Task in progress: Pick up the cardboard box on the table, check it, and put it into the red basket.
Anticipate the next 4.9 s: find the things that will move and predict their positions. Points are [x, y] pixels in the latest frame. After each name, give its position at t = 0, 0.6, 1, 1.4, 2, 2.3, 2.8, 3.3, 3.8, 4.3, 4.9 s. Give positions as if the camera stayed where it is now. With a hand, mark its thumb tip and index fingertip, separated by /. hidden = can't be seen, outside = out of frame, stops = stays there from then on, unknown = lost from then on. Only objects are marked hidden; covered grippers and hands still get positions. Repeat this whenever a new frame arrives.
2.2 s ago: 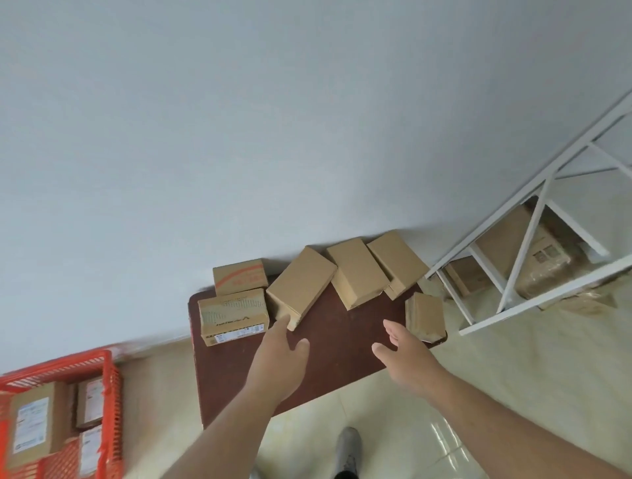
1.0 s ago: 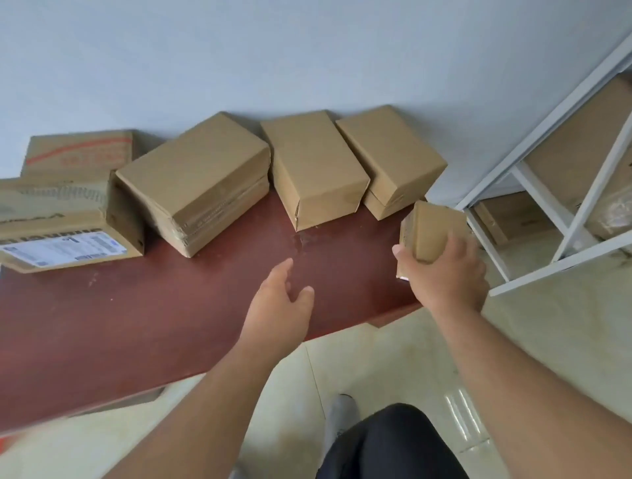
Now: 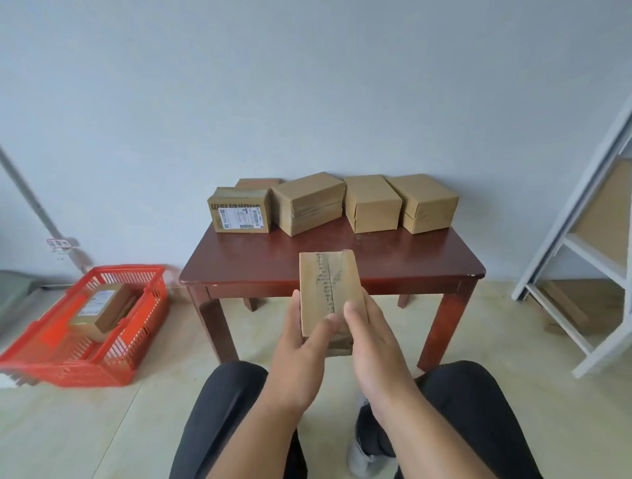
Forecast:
small taped cardboard box: [332, 296] [329, 296] [336, 281] [333, 282] [337, 290] [335, 299] [332, 311] [333, 310] [331, 285] [326, 244] [306, 251]
left hand: [332, 317]/[330, 285] [324, 316]/[321, 290] [327, 299]/[330, 272] [328, 291]/[330, 279] [329, 286]/[333, 269] [323, 288]/[311, 276] [321, 292]/[327, 275] [320, 282]/[304, 268] [327, 255]/[313, 245] [323, 212]/[309, 213] [297, 218]/[291, 229]
right hand: [350, 301]/[339, 282] [343, 331]/[341, 281] [344, 296]/[354, 272] [337, 294]/[352, 273] [342, 293]/[343, 262] [339, 291]/[349, 267] [338, 289]/[351, 281] [337, 275]/[353, 275] [340, 250]/[345, 248] [332, 217]/[339, 217] [309, 221]/[320, 219]

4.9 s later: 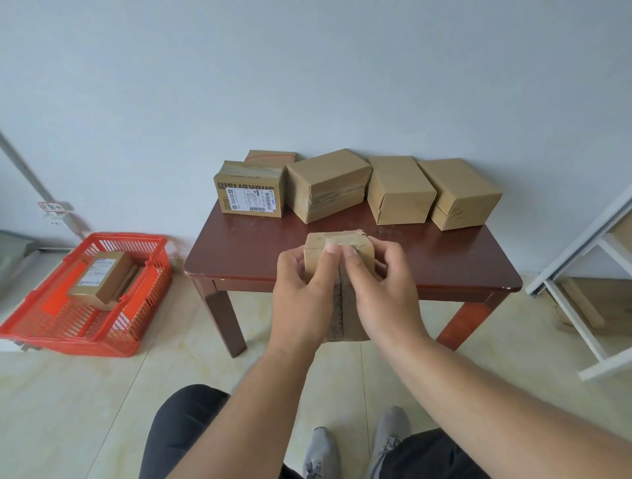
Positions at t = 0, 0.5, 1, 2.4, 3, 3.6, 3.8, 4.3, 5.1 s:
small taped cardboard box: [340, 282] [348, 268] [350, 264] [350, 270] [348, 259] [349, 259] [346, 259] [345, 263] [340, 279]
left hand: [332, 242]/[320, 249] [344, 264]/[329, 245] [341, 262]/[329, 232] [343, 257]/[330, 236] [337, 273]/[338, 239] [344, 262]/[325, 247] [344, 257]/[321, 249] [346, 257]/[316, 234] [334, 250]/[320, 249]
right hand: [345, 246]/[358, 241] [356, 264]/[368, 247] [351, 253]/[362, 230] [353, 250]/[368, 235] [352, 273]/[370, 236] [357, 270]/[367, 243] [353, 270]/[364, 246] [354, 256]/[361, 235] [347, 263]/[363, 259]

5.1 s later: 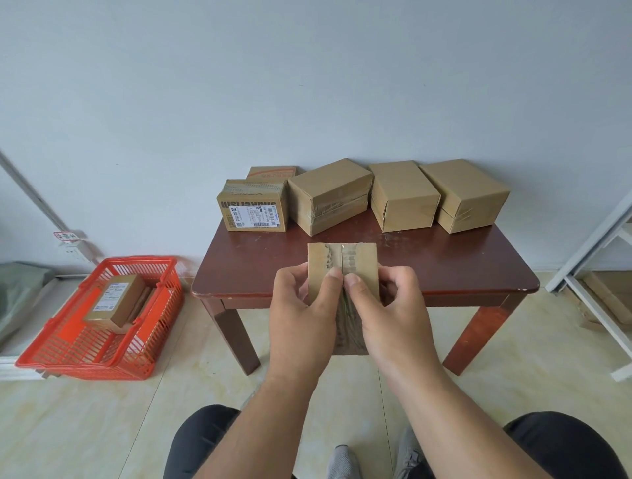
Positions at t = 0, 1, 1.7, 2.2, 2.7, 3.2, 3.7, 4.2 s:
small taped cardboard box: [344, 294] [343, 301] [345, 281] [345, 282] [347, 292] [341, 289] [340, 279] [340, 279]
left hand: [335, 266]/[321, 265] [342, 265]/[322, 258] [340, 285]/[319, 261] [340, 277]/[314, 250] [338, 275]/[323, 264] [332, 268]/[315, 251] [336, 288]/[307, 253] [333, 289]/[313, 265]
right hand: [349, 278]/[366, 272] [352, 259]/[345, 253] [354, 278]/[362, 250] [347, 265]/[360, 240] [351, 263]/[365, 245] [351, 280]/[368, 250] [350, 294]/[350, 257] [350, 288]/[358, 263]

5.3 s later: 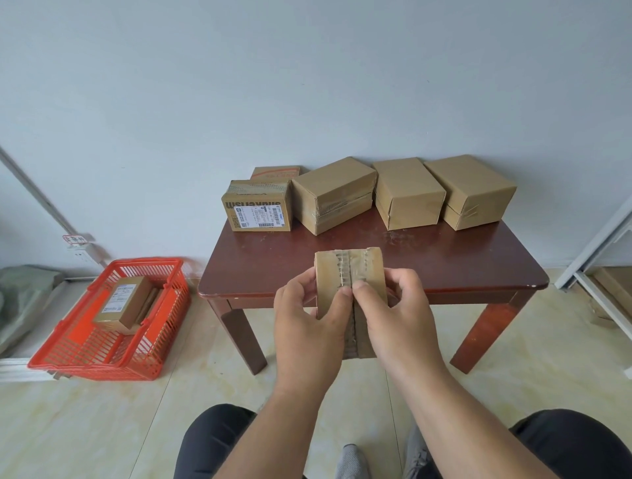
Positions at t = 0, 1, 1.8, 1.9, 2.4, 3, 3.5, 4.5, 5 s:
small taped cardboard box: [351, 299] [348, 303] [339, 289] [339, 289] [347, 293] [347, 300] [309, 308] [315, 259] [330, 262]
left hand: [345, 286]/[325, 268] [343, 270]/[327, 261] [337, 290]/[316, 259] [331, 281]/[314, 262] [343, 289]/[329, 268] [341, 281]/[324, 272] [310, 281]/[298, 280] [323, 288]/[308, 239] [321, 302]/[319, 250]
right hand: [358, 281]/[370, 273] [357, 273]/[367, 256] [355, 303]/[360, 268] [353, 301]/[361, 265] [355, 281]/[368, 249] [356, 283]/[367, 262] [326, 281]/[339, 279] [353, 251]/[337, 241] [343, 297]/[343, 241]

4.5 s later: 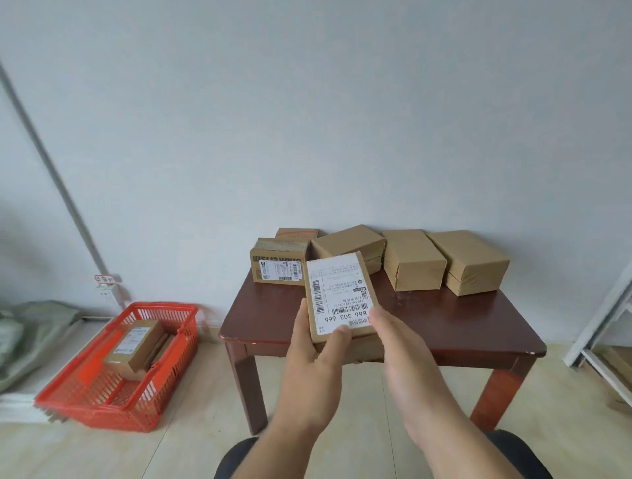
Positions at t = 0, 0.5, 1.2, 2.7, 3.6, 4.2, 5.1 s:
small taped cardboard box: [343, 303] [352, 308] [357, 313] [361, 330] [356, 342] [355, 343] [351, 330]
left hand: [350, 325]/[340, 287] [344, 341]/[345, 297] [347, 328]/[338, 301] [359, 322]/[340, 311] [344, 310]/[335, 313] [346, 310]/[335, 318] [342, 321]/[329, 312]
right hand: [372, 299]/[358, 292] [362, 339]/[363, 293] [360, 327]/[371, 305] [369, 312]/[379, 317] [364, 315]/[371, 307] [361, 316]/[369, 331] [358, 330]/[366, 311]

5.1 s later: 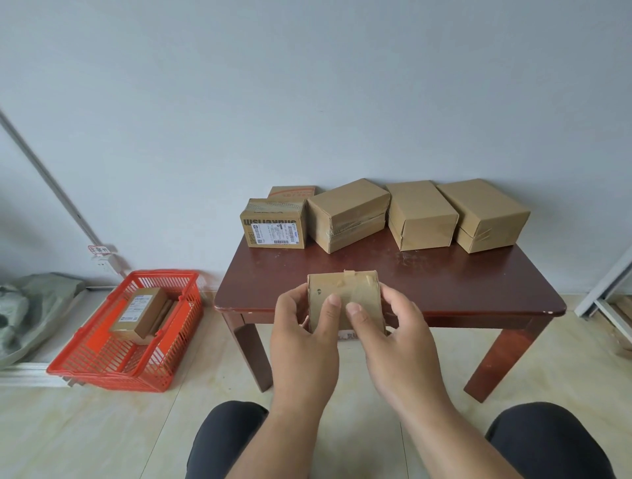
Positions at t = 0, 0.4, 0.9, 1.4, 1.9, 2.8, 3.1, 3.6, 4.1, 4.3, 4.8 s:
small taped cardboard box: [346, 304] [352, 318] [350, 314] [343, 302] [349, 294] [341, 311] [348, 317] [348, 325] [345, 326] [347, 323] [349, 308]
left hand: [335, 295]/[320, 285] [348, 310]/[321, 292] [344, 301]/[329, 286] [338, 300]/[315, 282] [346, 306]/[333, 275] [333, 295]/[315, 271] [346, 309]/[320, 287] [339, 304]/[319, 281] [338, 300]/[319, 286] [339, 301]/[325, 288] [339, 287]/[321, 284]
right hand: [353, 305]/[364, 281] [357, 293]/[374, 297] [356, 293]/[374, 276] [355, 301]/[367, 283] [359, 295]/[369, 274] [347, 306]/[363, 273] [353, 292]/[364, 285] [354, 291]/[362, 287] [353, 294]/[363, 299] [357, 286]/[364, 299] [357, 282]/[367, 288]

